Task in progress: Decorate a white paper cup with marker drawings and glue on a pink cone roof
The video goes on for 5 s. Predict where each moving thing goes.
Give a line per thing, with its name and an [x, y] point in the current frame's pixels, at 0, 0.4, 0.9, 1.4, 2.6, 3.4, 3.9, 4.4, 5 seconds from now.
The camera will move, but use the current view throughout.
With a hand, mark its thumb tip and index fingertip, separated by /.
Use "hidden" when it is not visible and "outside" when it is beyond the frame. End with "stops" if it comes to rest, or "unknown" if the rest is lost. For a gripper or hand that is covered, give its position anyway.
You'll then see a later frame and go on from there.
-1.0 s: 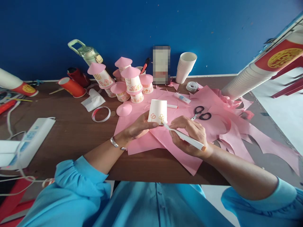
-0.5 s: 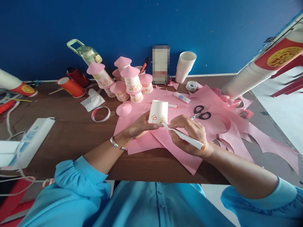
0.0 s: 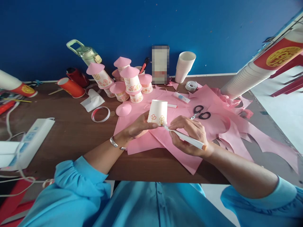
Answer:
white marker with orange end: [187, 138] [185, 122] [176, 127] [183, 125] [180, 121] [185, 137] [183, 137] [182, 136] [184, 135]
left hand: [161, 125]/[165, 118] [154, 118]/[162, 111] [158, 124]/[164, 115] [157, 123]/[164, 114] [162, 127]/[163, 113] [164, 128]/[162, 118] stops
right hand: [173, 130]/[170, 131] [174, 119]/[172, 112] [167, 125]/[163, 118] [171, 124]/[167, 114] [170, 121]/[167, 111] [171, 131]/[169, 131] [171, 131]/[168, 132] [170, 131]/[168, 132] [171, 127]/[169, 129]

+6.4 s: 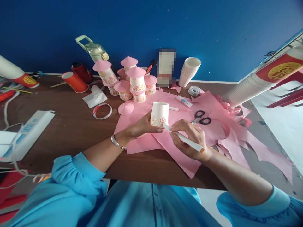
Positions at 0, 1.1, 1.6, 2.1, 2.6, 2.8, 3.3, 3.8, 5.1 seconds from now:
white paper cup with flower drawings: [160, 114] [159, 113] [162, 108] [158, 111] stops
white marker with orange end: [185, 139] [188, 139] [185, 124] [177, 129] [190, 134] [187, 135] stops
left hand: [166, 132]/[166, 118] [165, 129]/[165, 118] [160, 120]/[168, 111] [167, 126]/[169, 114] [160, 122]/[165, 115] [159, 121]/[163, 117] [164, 123]/[169, 118] [163, 124]/[166, 119] [166, 125]/[167, 116]
right hand: [172, 131]/[171, 133] [175, 132]/[172, 132] [175, 123]/[174, 115] [170, 129]/[164, 120] [177, 129]/[172, 122] [175, 129]/[173, 128] [172, 129]/[170, 130] [174, 127]/[172, 128] [174, 128]/[172, 130]

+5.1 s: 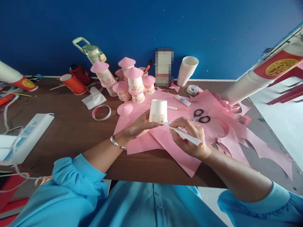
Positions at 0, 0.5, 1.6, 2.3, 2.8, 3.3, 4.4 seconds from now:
white marker with orange end: [184, 134] [182, 134] [186, 127] [186, 131] [182, 131] [190, 134] [185, 135]
left hand: [164, 124]/[166, 116] [164, 127]/[166, 118] [159, 118]/[164, 110] [160, 122]/[166, 115] [159, 121]/[166, 115] [159, 125]/[162, 122] [161, 127]/[164, 125]
right hand: [173, 127]/[171, 129] [172, 128]/[171, 130] [176, 123]/[175, 116] [174, 128]/[171, 121] [172, 128]/[170, 122] [175, 129]/[173, 127] [172, 129]/[170, 131]

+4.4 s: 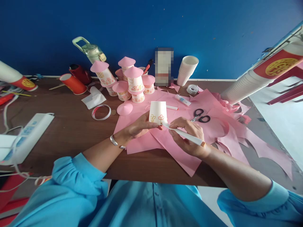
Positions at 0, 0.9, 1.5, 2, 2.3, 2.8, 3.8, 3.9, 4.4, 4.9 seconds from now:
left hand: [161, 127]/[164, 124] [164, 126]/[165, 123] [163, 127]/[166, 119] [163, 127]/[166, 119] [164, 128]/[166, 119] [166, 129]/[167, 118] [160, 123]/[165, 116] stops
right hand: [172, 129]/[170, 130] [172, 127]/[172, 129] [172, 128]/[171, 132] [172, 129]/[171, 133] [172, 129]/[170, 132] [172, 129]/[171, 132] [174, 126]/[173, 123] [172, 127]/[171, 123] [172, 129]/[171, 125] [172, 131]/[171, 130]

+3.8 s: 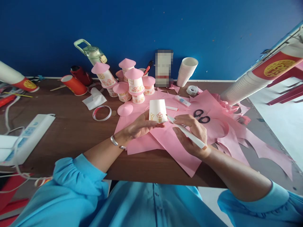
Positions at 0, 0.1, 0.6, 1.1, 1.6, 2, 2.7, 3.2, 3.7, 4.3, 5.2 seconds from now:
white marker with orange end: [187, 133] [184, 132] [185, 134] [188, 140] [187, 134] [183, 129] [180, 131] [181, 132] [183, 128] [187, 132] [175, 119]
left hand: [160, 124]/[165, 117] [160, 123]/[165, 115] [162, 126]/[164, 116] [159, 125]/[164, 116] [156, 122]/[162, 113] [153, 121]/[160, 115] [156, 122]/[163, 112] [156, 122]/[163, 111] [153, 121]/[162, 109] [155, 121]/[162, 113] [168, 129]/[157, 106]
right hand: [174, 127]/[173, 123] [172, 128]/[171, 123] [172, 130]/[171, 126] [172, 132]/[171, 131] [175, 126]/[171, 122] [173, 127]/[172, 119] [170, 128]/[169, 122] [170, 129]/[169, 123] [171, 129]/[173, 117] [177, 136]/[170, 117] [167, 124]/[167, 108]

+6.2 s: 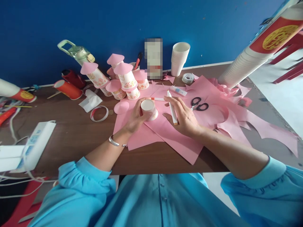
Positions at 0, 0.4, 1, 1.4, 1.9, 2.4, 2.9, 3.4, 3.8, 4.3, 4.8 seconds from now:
white paper cup with flower drawings: [149, 110] [146, 108] [144, 107] [145, 109] [146, 110] [146, 109] [145, 109] [145, 109] [156, 116] stops
white marker with orange end: [172, 108] [172, 108] [178, 121] [175, 134] [172, 133] [168, 111] [171, 107] [171, 104] [178, 91] [168, 98] [166, 99]
left hand: [153, 111]/[151, 100] [145, 104]/[146, 98] [139, 101]/[148, 99] [138, 101]/[148, 99] [139, 103]/[150, 100] [140, 103]/[149, 99] [139, 102]/[148, 98] [140, 102]/[147, 98] [156, 122]/[157, 104] [152, 108]/[152, 103] [153, 101]/[152, 96]
right hand: [164, 114]/[163, 98] [164, 114]/[162, 98] [167, 118]/[163, 112] [163, 131]/[160, 127] [161, 135]/[155, 126] [163, 120]/[159, 103] [163, 118]/[162, 97] [165, 114]/[163, 96] [179, 102]/[169, 90] [170, 102]/[167, 101] [169, 102]/[166, 101]

